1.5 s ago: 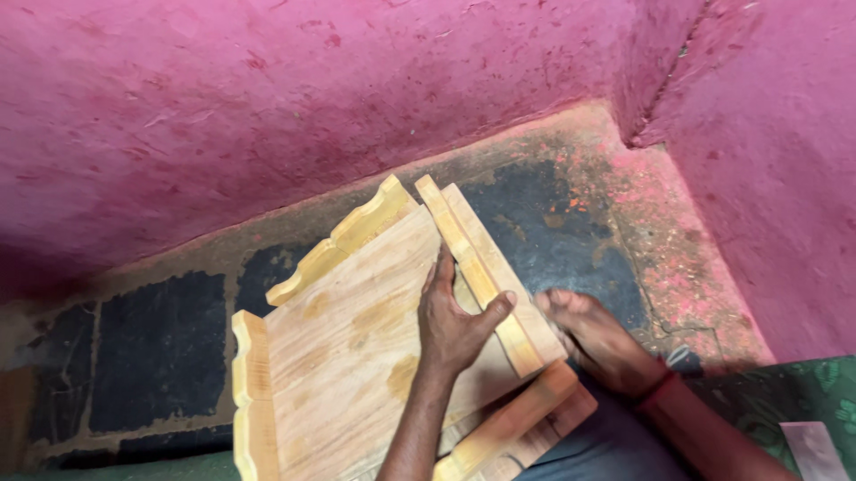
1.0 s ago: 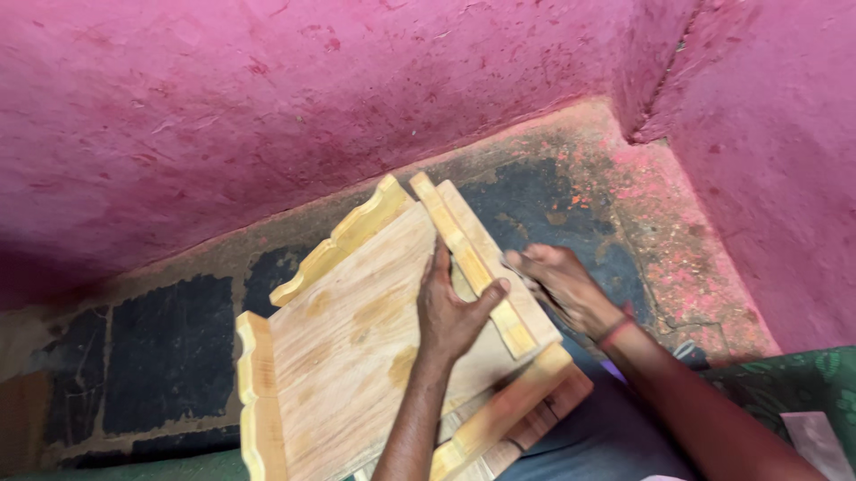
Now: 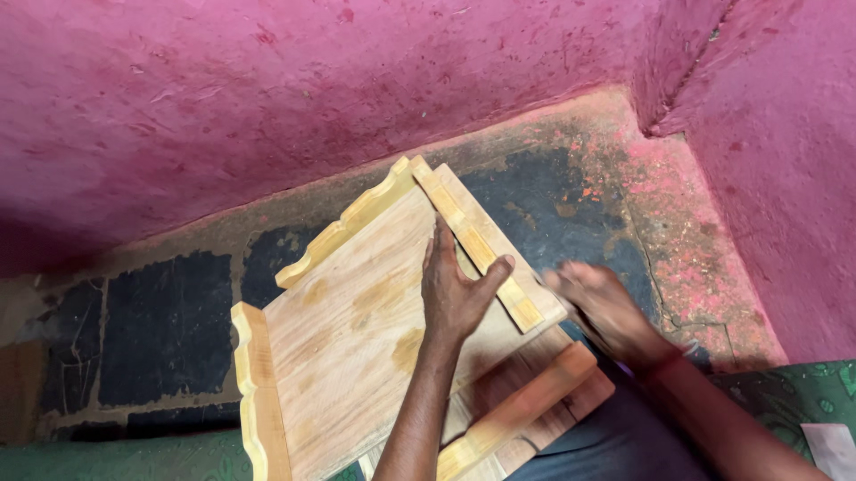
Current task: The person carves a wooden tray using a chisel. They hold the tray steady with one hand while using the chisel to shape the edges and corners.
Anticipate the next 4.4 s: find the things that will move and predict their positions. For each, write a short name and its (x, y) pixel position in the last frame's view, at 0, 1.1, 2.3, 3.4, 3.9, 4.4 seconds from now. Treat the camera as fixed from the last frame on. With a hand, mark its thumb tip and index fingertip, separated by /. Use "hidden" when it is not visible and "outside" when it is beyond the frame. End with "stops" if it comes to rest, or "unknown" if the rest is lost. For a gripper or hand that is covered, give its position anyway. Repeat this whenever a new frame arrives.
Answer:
light wooden tray with scalloped rails: (384, 318) (379, 335) (395, 355) (387, 331) (391, 319) (391, 319)
small folded sandpaper strip: (546, 281) (523, 269) hidden (581, 301) (543, 266) (536, 260)
left hand: (512, 262)/(439, 217) (491, 238)/(447, 231) (512, 230)/(441, 191) (561, 367)/(485, 220) (559, 354)/(490, 214) (556, 349)/(487, 208)
right hand: (547, 278)/(561, 296) (530, 268)/(532, 272) outside (588, 295)/(598, 304) (552, 265)/(566, 274) (550, 265)/(567, 271)

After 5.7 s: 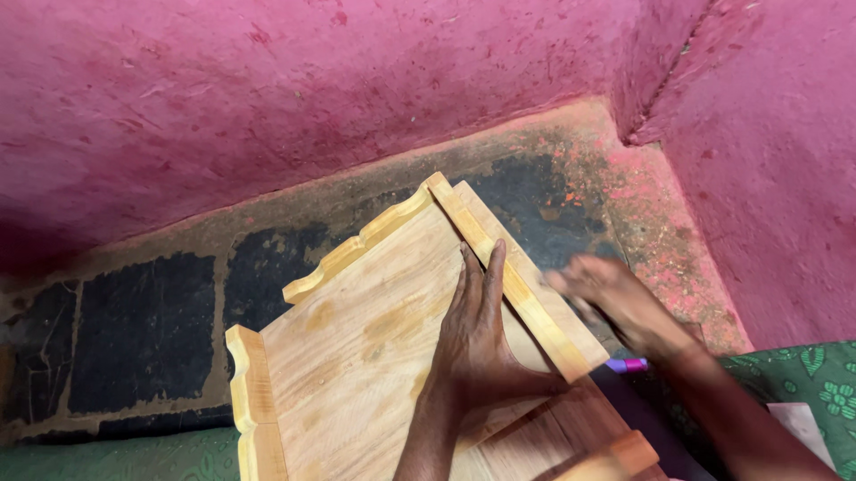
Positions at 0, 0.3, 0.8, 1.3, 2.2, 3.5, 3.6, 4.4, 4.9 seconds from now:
small folded sandpaper strip: (547, 279) (528, 256) (502, 231) (519, 248) (571, 315) (639, 332) (652, 276) (595, 270) (578, 206)
left hand: (566, 387)/(494, 241) (567, 384)/(494, 239) (565, 388)/(490, 242) (569, 391)/(489, 241) (569, 388)/(483, 249) (570, 388)/(478, 238) (566, 388)/(482, 238) (568, 391)/(478, 236) (568, 389)/(472, 238)
right hand: (550, 281)/(573, 295) (539, 258)/(559, 271) (504, 229)/(528, 236) (524, 248)/(550, 253) (574, 310)/(582, 325) (650, 333)/(649, 340) (669, 289)/(657, 292) (629, 264)/(627, 263) (616, 209)/(600, 203)

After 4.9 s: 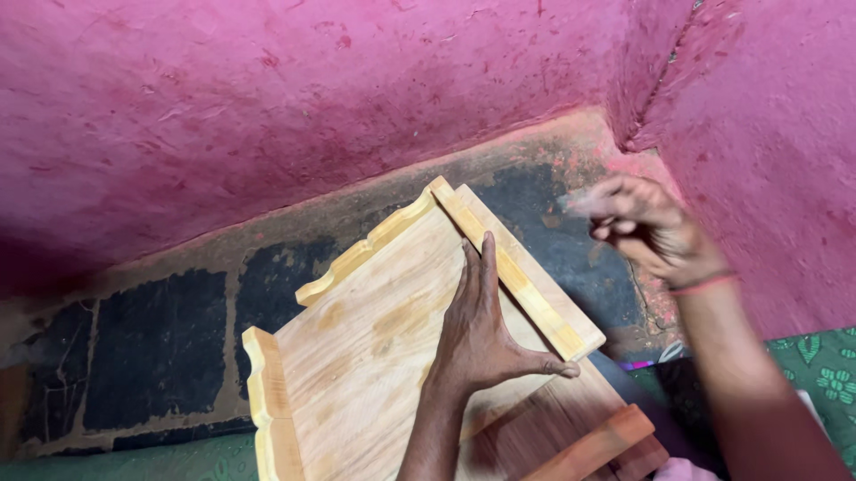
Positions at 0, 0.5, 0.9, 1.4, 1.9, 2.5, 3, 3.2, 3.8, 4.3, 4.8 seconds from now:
small folded sandpaper strip: (578, 203) (515, 207) (543, 217) (494, 191) (506, 215) (478, 202) (536, 251) (482, 152) (460, 143) (473, 150) (575, 299)
left hand: (570, 378)/(476, 234) (549, 347)/(455, 230) (513, 281)/(446, 226) (507, 282)/(447, 230) (510, 287)/(452, 229) (497, 285)/(442, 228) (500, 288)/(448, 229) (497, 286)/(444, 229) (497, 292)/(446, 229) stops
right hand: (614, 204)/(598, 200) (525, 198)/(526, 195) (569, 217)/(559, 214) (491, 168)/(487, 174) (500, 189)/(492, 199) (486, 202)/(485, 206) (525, 219)/(524, 230) (500, 130)/(498, 133) (474, 127)/(474, 132) (478, 129)/(476, 131) (562, 275)/(547, 277)

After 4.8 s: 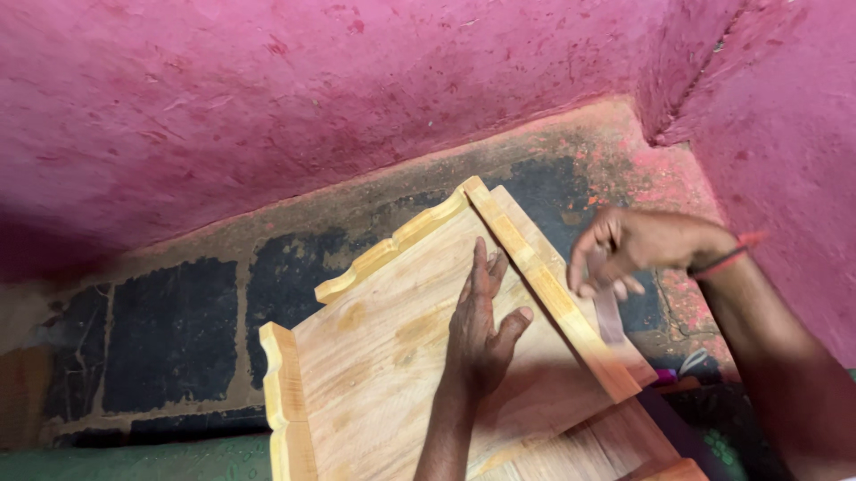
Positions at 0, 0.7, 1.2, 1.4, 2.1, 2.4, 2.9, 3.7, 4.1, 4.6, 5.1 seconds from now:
light wooden tray with scalloped rails: (437, 351) (438, 355) (434, 359) (430, 361) (434, 356) (440, 354) (439, 348) (433, 353) (444, 352) (437, 353) (413, 355)
small folded sandpaper strip: (607, 315) (510, 195) (617, 326) (661, 333) (627, 324) (522, 203) (499, 183) (623, 318) (501, 173) (481, 161) (505, 163)
left hand: (526, 315)/(471, 237) (523, 314)/(472, 236) (517, 310)/(466, 236) (514, 308)/(463, 236) (519, 307)/(466, 235) (525, 311)/(470, 237) (521, 310)/(470, 234) (515, 308)/(467, 231) (520, 311)/(470, 235) (495, 272)/(466, 224) (530, 282)/(472, 225)
right hand: (593, 289)/(577, 290) (528, 197)/(527, 191) (662, 328)/(642, 324) (702, 311)/(681, 309) (626, 291)/(619, 298) (522, 177)/(516, 183) (522, 171)/(519, 174) (628, 281)/(619, 293) (514, 152)/(511, 159) (521, 173)/(512, 165) (534, 178)/(506, 154)

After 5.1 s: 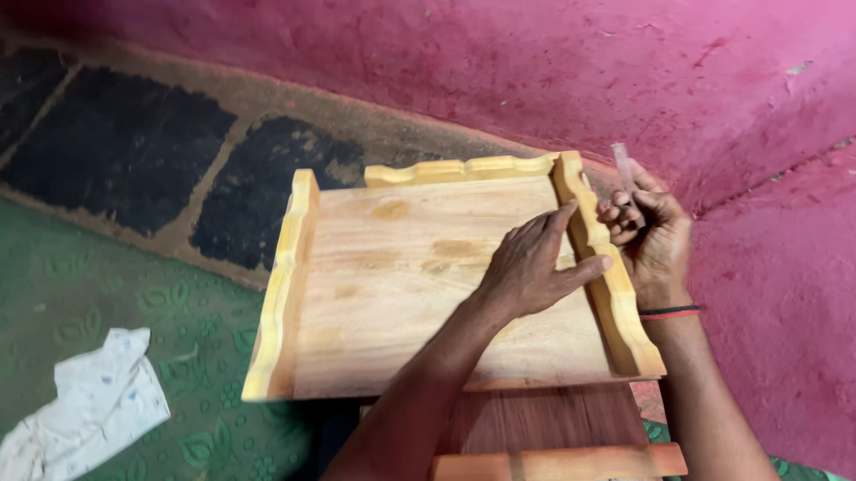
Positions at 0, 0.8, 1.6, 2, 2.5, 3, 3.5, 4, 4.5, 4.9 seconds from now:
small folded sandpaper strip: (625, 171) (681, 304) (630, 288) (635, 283) (631, 277) (599, 297) (612, 308) (599, 299) (595, 292) hidden
left hand: (606, 269)/(571, 201) (610, 315)/(588, 199) (598, 300)/(590, 200) (597, 304)/(590, 203) (596, 300)/(594, 205) (597, 299)/(595, 205) (599, 298)/(596, 201) (598, 295)/(595, 201) (589, 285)/(597, 201) (587, 280)/(602, 200)
right hand: (645, 195)/(628, 166) (705, 312)/(702, 297) (643, 284)/(649, 281) (644, 279)/(650, 272) (634, 283)/(641, 285) (624, 298)/(633, 299) (628, 313)/(633, 309) (622, 305)/(635, 301) (609, 301)/(616, 289) (617, 306)/(620, 289)

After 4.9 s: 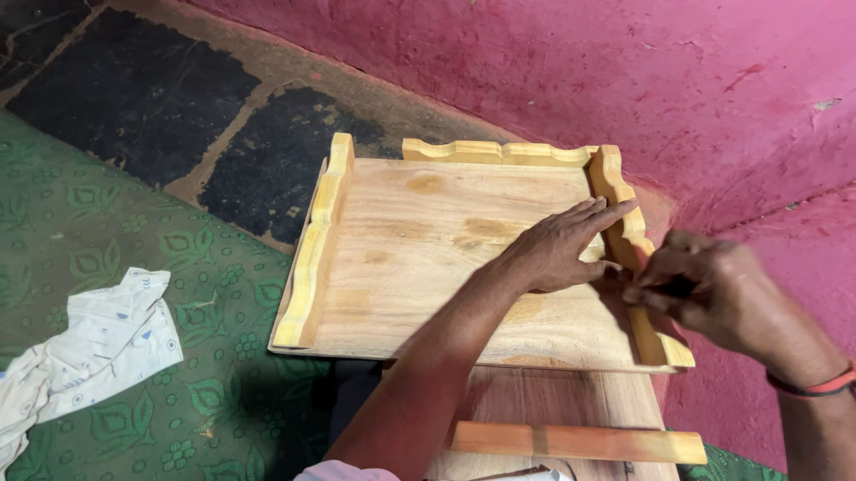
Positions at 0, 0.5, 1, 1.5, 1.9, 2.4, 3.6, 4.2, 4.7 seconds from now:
left hand: (612, 275)/(635, 199) (607, 275)/(634, 200) (604, 274)/(632, 198) (599, 275)/(633, 201) (610, 280)/(630, 199) (609, 273)/(631, 197) (644, 263)/(625, 263) (661, 287)/(639, 287) (674, 276)/(658, 270)
right hand: (645, 298)/(651, 281) (640, 296)/(637, 280) (644, 298)/(636, 277) (635, 299)/(638, 275) (642, 299)/(640, 274) (640, 315)/(637, 298) (713, 234)/(660, 230) (709, 236)/(649, 236) (698, 236)/(634, 239)

